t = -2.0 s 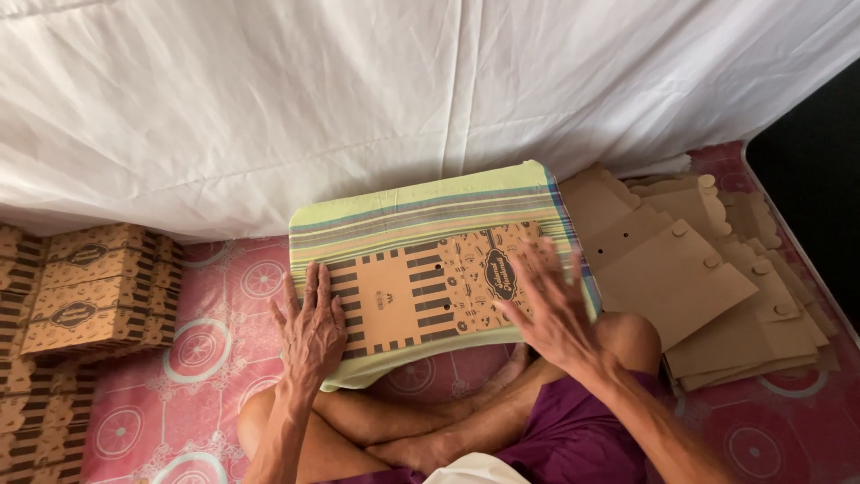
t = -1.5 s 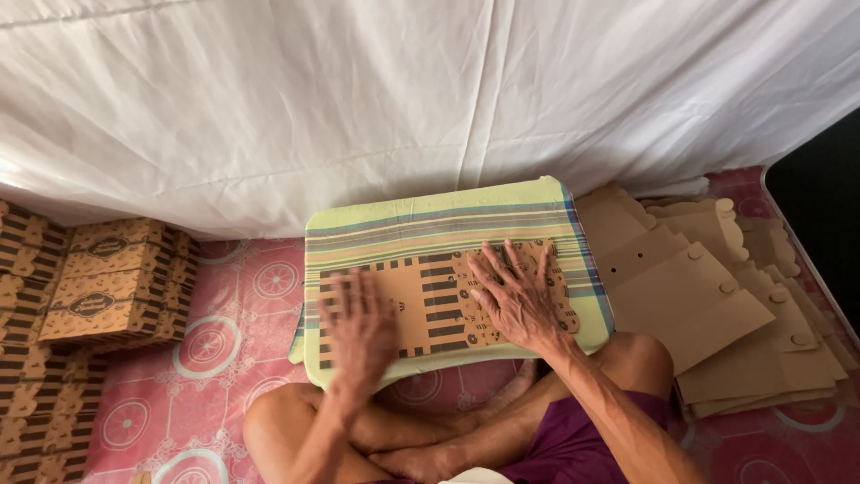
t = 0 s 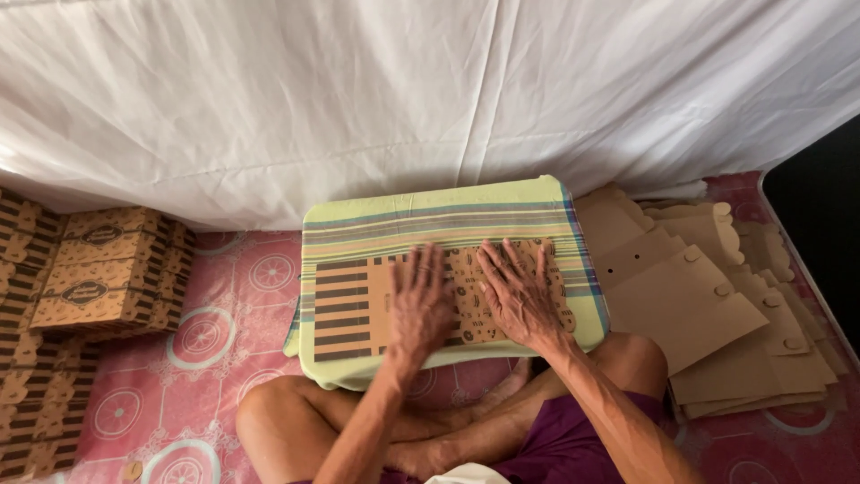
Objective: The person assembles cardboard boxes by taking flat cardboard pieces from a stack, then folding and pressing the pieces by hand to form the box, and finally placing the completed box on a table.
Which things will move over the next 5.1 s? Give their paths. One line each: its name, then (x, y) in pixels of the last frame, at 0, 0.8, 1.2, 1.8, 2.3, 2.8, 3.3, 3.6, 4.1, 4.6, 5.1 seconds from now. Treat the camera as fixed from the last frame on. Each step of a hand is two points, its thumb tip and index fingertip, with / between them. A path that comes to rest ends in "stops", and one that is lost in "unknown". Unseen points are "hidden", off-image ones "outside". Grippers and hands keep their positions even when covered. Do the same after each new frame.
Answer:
left hand: (453, 285)/(442, 250) (452, 298)/(452, 265) (375, 294)/(373, 251) (338, 301)/(326, 266) (334, 300)/(325, 264) (334, 301)/(324, 268) (336, 300)/(326, 265) (335, 300)/(324, 266) (438, 296)/(427, 259) (447, 371)/(429, 332) (442, 294)/(422, 261)
right hand: (483, 283)/(476, 251) (479, 284)/(472, 254) (480, 284)/(481, 246) (431, 308)/(448, 250) (414, 307)/(421, 263) (500, 285)/(514, 245) (523, 283)/(534, 240) (458, 308)/(459, 263) (466, 298)/(454, 264) stops

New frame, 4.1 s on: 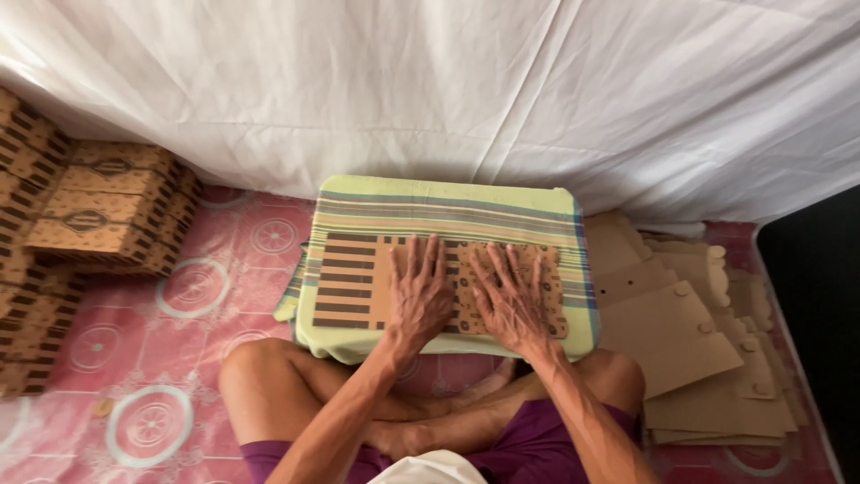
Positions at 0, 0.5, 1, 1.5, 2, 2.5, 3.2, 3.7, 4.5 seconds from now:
left hand: (446, 283)/(443, 245) (444, 356)/(434, 314) (451, 281)/(438, 246) (439, 343)/(437, 305) (401, 286)/(384, 257) (379, 322)/(371, 288) (452, 296)/(448, 260) (469, 319)/(488, 284) (484, 303)/(487, 270)
right hand: (475, 289)/(469, 254) (472, 295)/(473, 256) (474, 292)/(474, 254) (474, 295)/(477, 257) (482, 293)/(479, 258) (481, 294)/(486, 256) (505, 290)/(499, 258) (510, 280)/(502, 271) (506, 282)/(505, 261)

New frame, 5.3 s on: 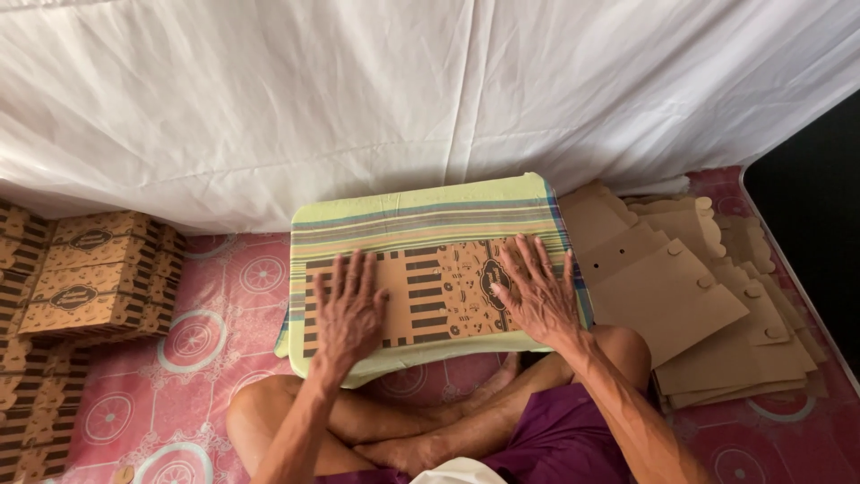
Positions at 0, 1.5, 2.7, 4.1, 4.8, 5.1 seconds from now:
left hand: (384, 290)/(372, 257) (342, 303)/(332, 268) (339, 300)/(331, 264) (339, 302)/(331, 263) (343, 301)/(330, 263) (346, 302)/(332, 267)
right hand: (495, 288)/(502, 249) (507, 284)/(509, 251) (517, 273)/(514, 239) (536, 308)/(530, 298) (547, 347)/(536, 324) (529, 342)/(529, 317)

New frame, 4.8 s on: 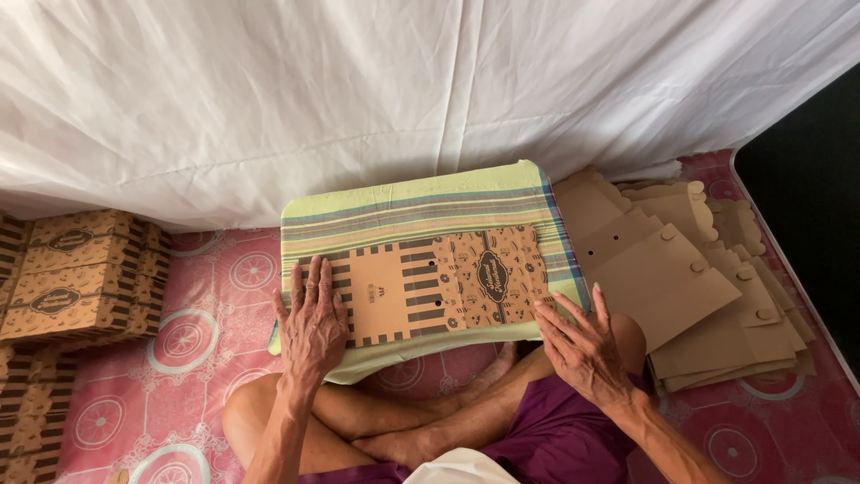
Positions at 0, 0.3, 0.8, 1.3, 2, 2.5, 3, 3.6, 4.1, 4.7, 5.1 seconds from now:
printed brown cardboard box blank: (422, 285) (423, 286) (420, 287) (421, 290) (419, 291) (418, 284) (423, 269) (443, 261) (420, 264) (411, 255) (411, 260)
left hand: (338, 299)/(323, 261) (341, 299)/(326, 265) (440, 349)/(439, 300) (447, 339)/(441, 290) (410, 355)/(402, 312) (421, 335)/(419, 297) (422, 288)/(433, 284) (398, 242)/(412, 244) (384, 238)/(402, 245) (345, 253)/(347, 253) (333, 305)/(326, 292)
right hand: (546, 337)/(534, 314) (528, 333)/(527, 307) (511, 331)/(502, 296) (501, 333)/(492, 300) (501, 328)/(492, 305) (508, 312)/(499, 303) (521, 280)/(527, 258) (492, 305)/(507, 272) (450, 277)/(449, 263) (459, 224)/(458, 222) (501, 249)/(505, 233)

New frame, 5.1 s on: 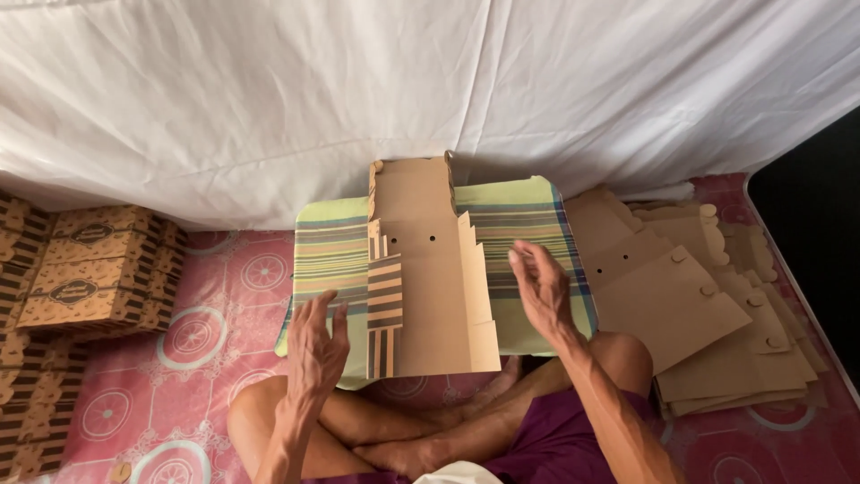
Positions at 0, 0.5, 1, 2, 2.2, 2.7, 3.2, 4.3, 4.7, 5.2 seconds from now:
left hand: (343, 305)/(336, 292) (318, 322)/(291, 303) (372, 302)/(343, 277) (428, 265)/(425, 259) (432, 248)/(431, 242) (414, 275)/(391, 246) (413, 273)/(367, 249) (361, 272)/(363, 254) (357, 270)/(354, 259) (350, 270)/(357, 255)
right hand: (512, 259)/(516, 243) (554, 271)/(565, 259) (499, 290)/(506, 269) (446, 312)/(450, 292) (450, 310)/(453, 289) (468, 297)/(479, 270) (475, 280)/(479, 253) (477, 262)/(475, 237) (491, 263)/(492, 236) (499, 289)/(508, 258)

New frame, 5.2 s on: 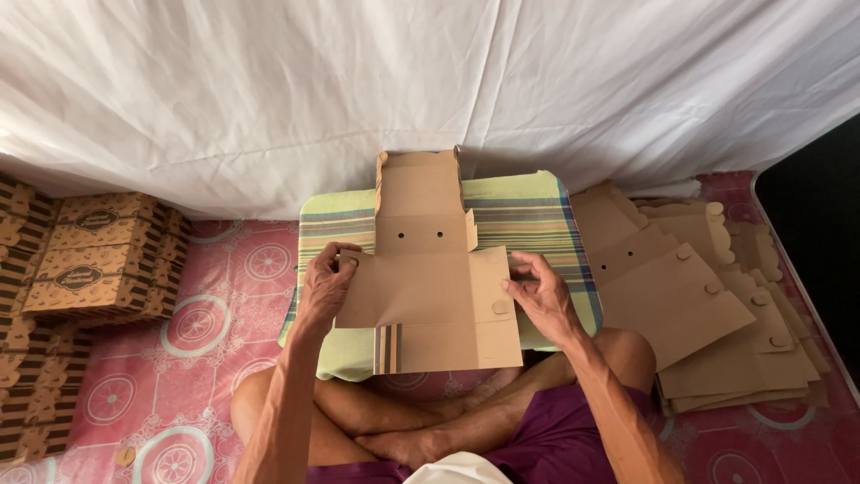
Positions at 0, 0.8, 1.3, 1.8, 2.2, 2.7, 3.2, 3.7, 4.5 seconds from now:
printed brown cardboard box blank: (423, 261) (423, 263) (422, 262) (420, 255) (420, 250) (428, 251) (440, 254) (437, 259) (434, 262)
left hand: (353, 264)/(360, 249) (357, 340)/(357, 318) (384, 375)/(360, 320) (373, 332)/(364, 319) (367, 298)/(334, 276) (390, 310)/(387, 315) (423, 323)/(417, 335) (401, 292)/(405, 313) (399, 347)/(388, 334)
right hand: (501, 285)/(511, 254) (510, 314)/(507, 298) (504, 374)/(502, 307) (494, 318)/(495, 305) (478, 284)/(487, 275) (496, 279)/(493, 286) (443, 356)/(451, 327) (426, 353)/(430, 344) (424, 338)/(424, 304)

